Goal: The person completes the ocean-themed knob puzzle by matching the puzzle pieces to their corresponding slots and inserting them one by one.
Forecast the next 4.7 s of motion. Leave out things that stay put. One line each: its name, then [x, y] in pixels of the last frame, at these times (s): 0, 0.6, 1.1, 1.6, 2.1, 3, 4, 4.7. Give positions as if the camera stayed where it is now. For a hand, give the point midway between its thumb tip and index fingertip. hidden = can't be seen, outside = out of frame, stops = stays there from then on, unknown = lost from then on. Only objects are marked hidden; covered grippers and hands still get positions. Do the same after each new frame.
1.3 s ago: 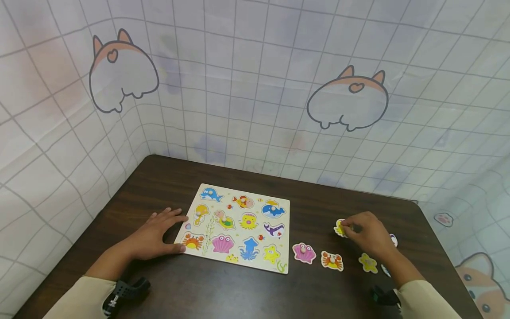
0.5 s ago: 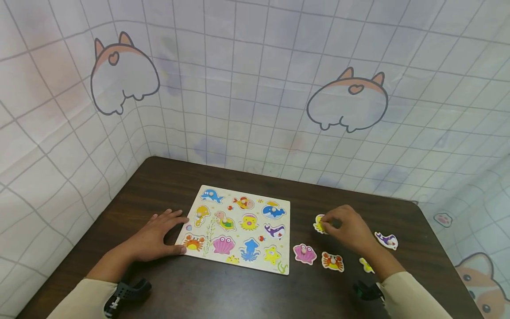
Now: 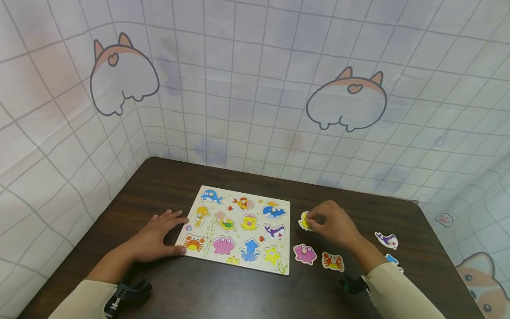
yellow octopus puzzle piece: [306, 222] [291, 219] [282, 219] [273, 219] [264, 220] [249, 222] stops
right hand: [305, 218] [289, 216] [280, 216] [271, 217] [262, 217] [249, 218] stops

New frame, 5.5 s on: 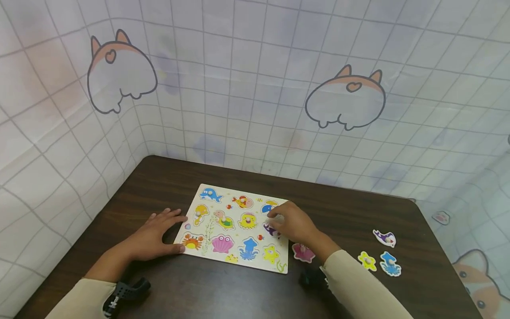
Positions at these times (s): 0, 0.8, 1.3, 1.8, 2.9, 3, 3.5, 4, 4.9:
right hand: [267, 219] [297, 217] [314, 219] [330, 220] [361, 226] [364, 226] [372, 230] [378, 233] [377, 235]

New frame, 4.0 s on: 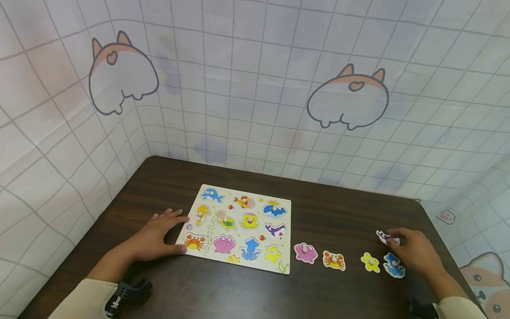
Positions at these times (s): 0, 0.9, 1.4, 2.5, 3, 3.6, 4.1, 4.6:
purple whale puzzle piece: [388, 238] [383, 237] [374, 232] [345, 227] [332, 226] [314, 226] [298, 228] [285, 230]
right hand: [382, 234] [380, 236] [370, 232] [345, 228] [332, 227] [315, 226] [299, 228] [287, 229]

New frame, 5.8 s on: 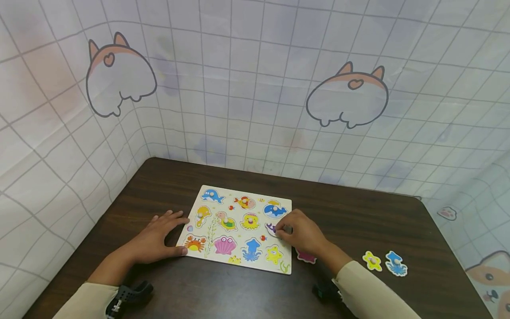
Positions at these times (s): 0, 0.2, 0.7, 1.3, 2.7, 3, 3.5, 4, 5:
orange crab puzzle piece: [335, 261] [335, 261] [335, 261] [335, 261] [334, 259] [333, 256] [323, 246] [305, 238] [262, 234]
right hand: [275, 230] [274, 230] [274, 231] [298, 235] [329, 254] [330, 254] [322, 245] [304, 238] [263, 234]

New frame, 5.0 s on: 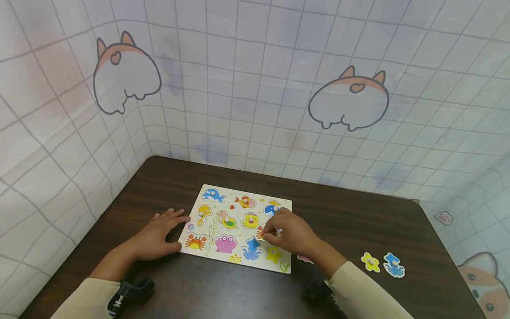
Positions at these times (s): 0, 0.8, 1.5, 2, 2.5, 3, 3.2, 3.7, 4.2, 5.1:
orange crab puzzle piece: [263, 233] [243, 234] [220, 236] [207, 239] [197, 240] stops
right hand: [264, 234] [243, 235] [221, 236] [209, 239] [201, 238] [195, 239] [195, 239] [200, 238] [223, 238] [256, 238]

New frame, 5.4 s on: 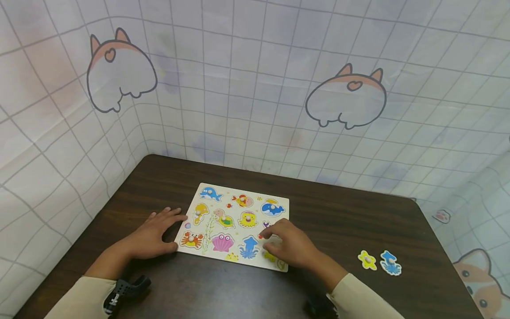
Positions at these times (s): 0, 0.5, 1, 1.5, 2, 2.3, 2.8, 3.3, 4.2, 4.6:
pink shell puzzle piece: [303, 250] [303, 250] [303, 250] [302, 250] [301, 249] [298, 245] [284, 242] [266, 240] [243, 239] [234, 239]
right hand: [262, 239] [276, 240] [288, 241] [298, 244] [300, 246] [296, 242] [281, 239] [265, 237] [242, 237] [234, 236]

